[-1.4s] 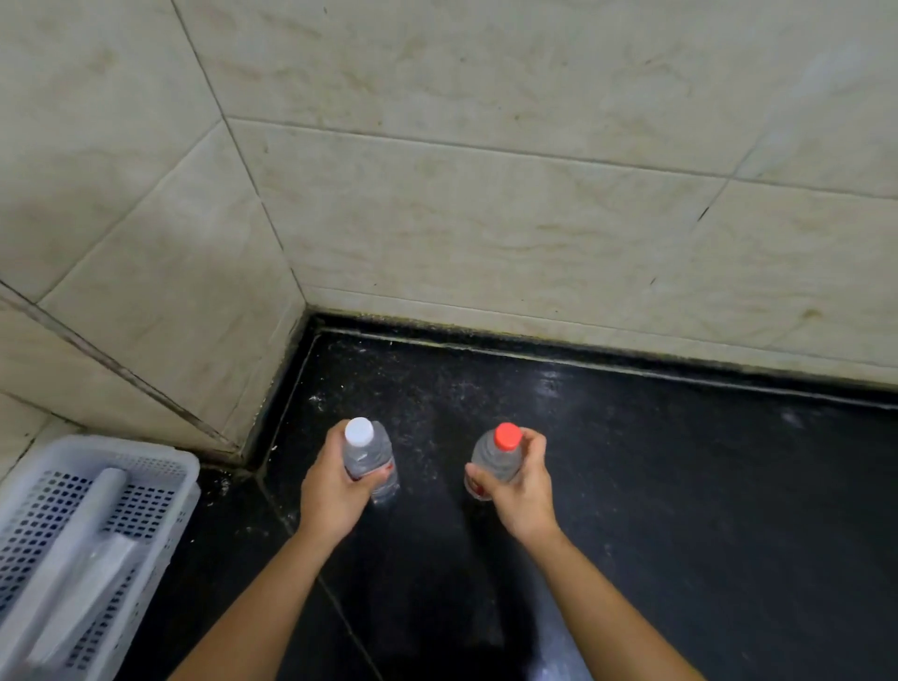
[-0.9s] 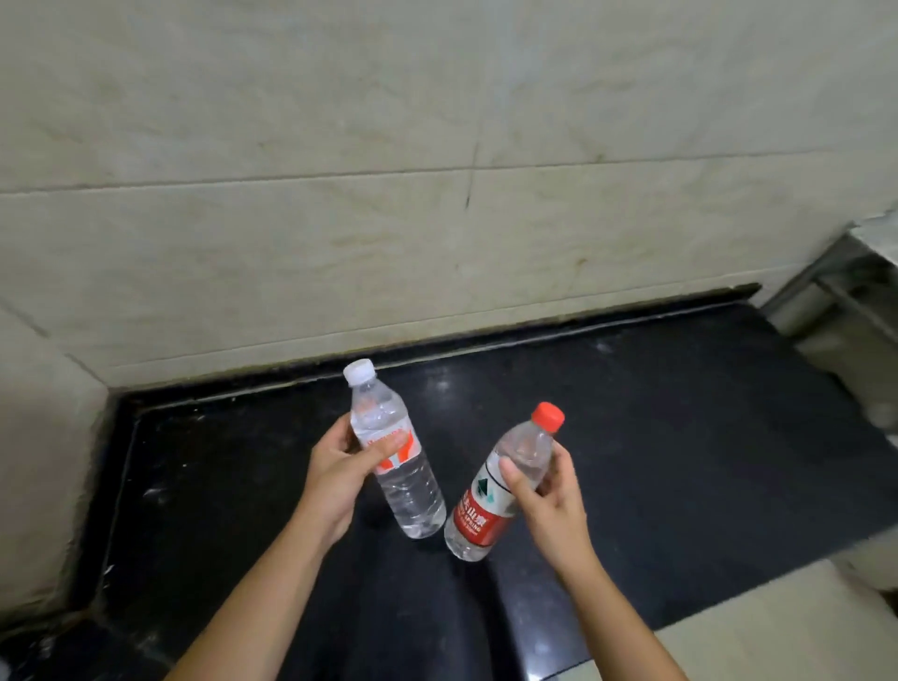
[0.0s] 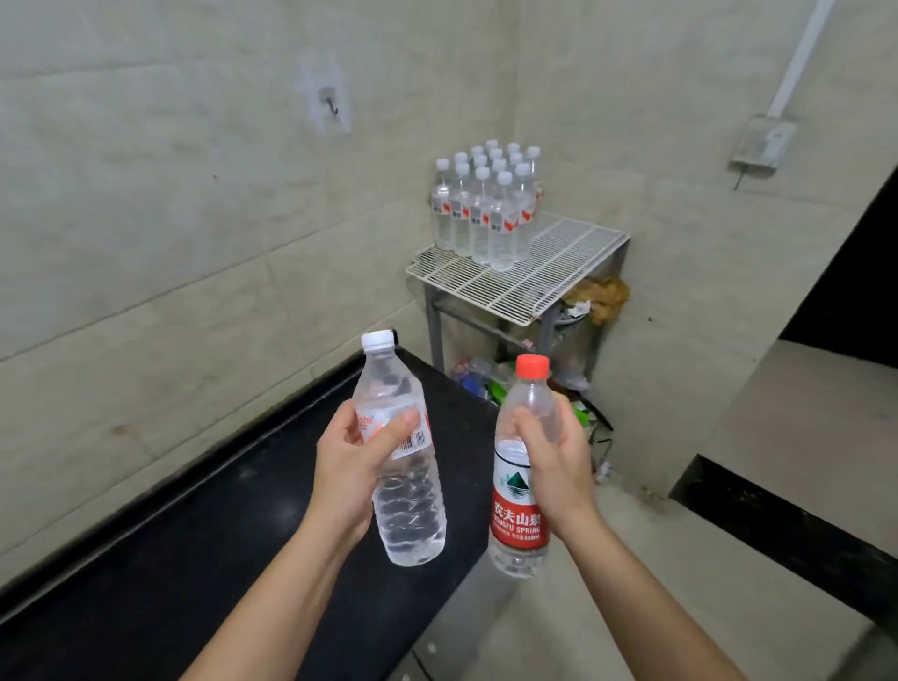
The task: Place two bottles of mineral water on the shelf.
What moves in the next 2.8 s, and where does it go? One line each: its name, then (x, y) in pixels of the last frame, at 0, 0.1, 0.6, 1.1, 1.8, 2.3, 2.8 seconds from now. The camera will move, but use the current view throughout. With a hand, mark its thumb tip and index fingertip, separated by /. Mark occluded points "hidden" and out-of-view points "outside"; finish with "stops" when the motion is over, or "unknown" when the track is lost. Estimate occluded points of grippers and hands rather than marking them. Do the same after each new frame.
white-capped water bottle: (400, 452) (444, 408) (582, 279) (594, 209) (584, 194) (568, 180) (549, 193)
red-capped water bottle: (523, 470) (558, 433) (668, 266) (662, 210) (604, 186) (598, 186) (579, 180)
left hand: (419, 422)/(400, 404) (464, 391)/(438, 364) (603, 238)/(579, 243) (613, 192)/(580, 182) (587, 187)/(562, 160) (570, 156)/(553, 145) (543, 174)/(527, 160)
right hand: (507, 411)/(514, 402) (514, 389)/(545, 375) (648, 227)/(662, 225) (641, 192)/(655, 180) (597, 170)/(592, 155) (590, 165)/(579, 150) (569, 158)/(560, 145)

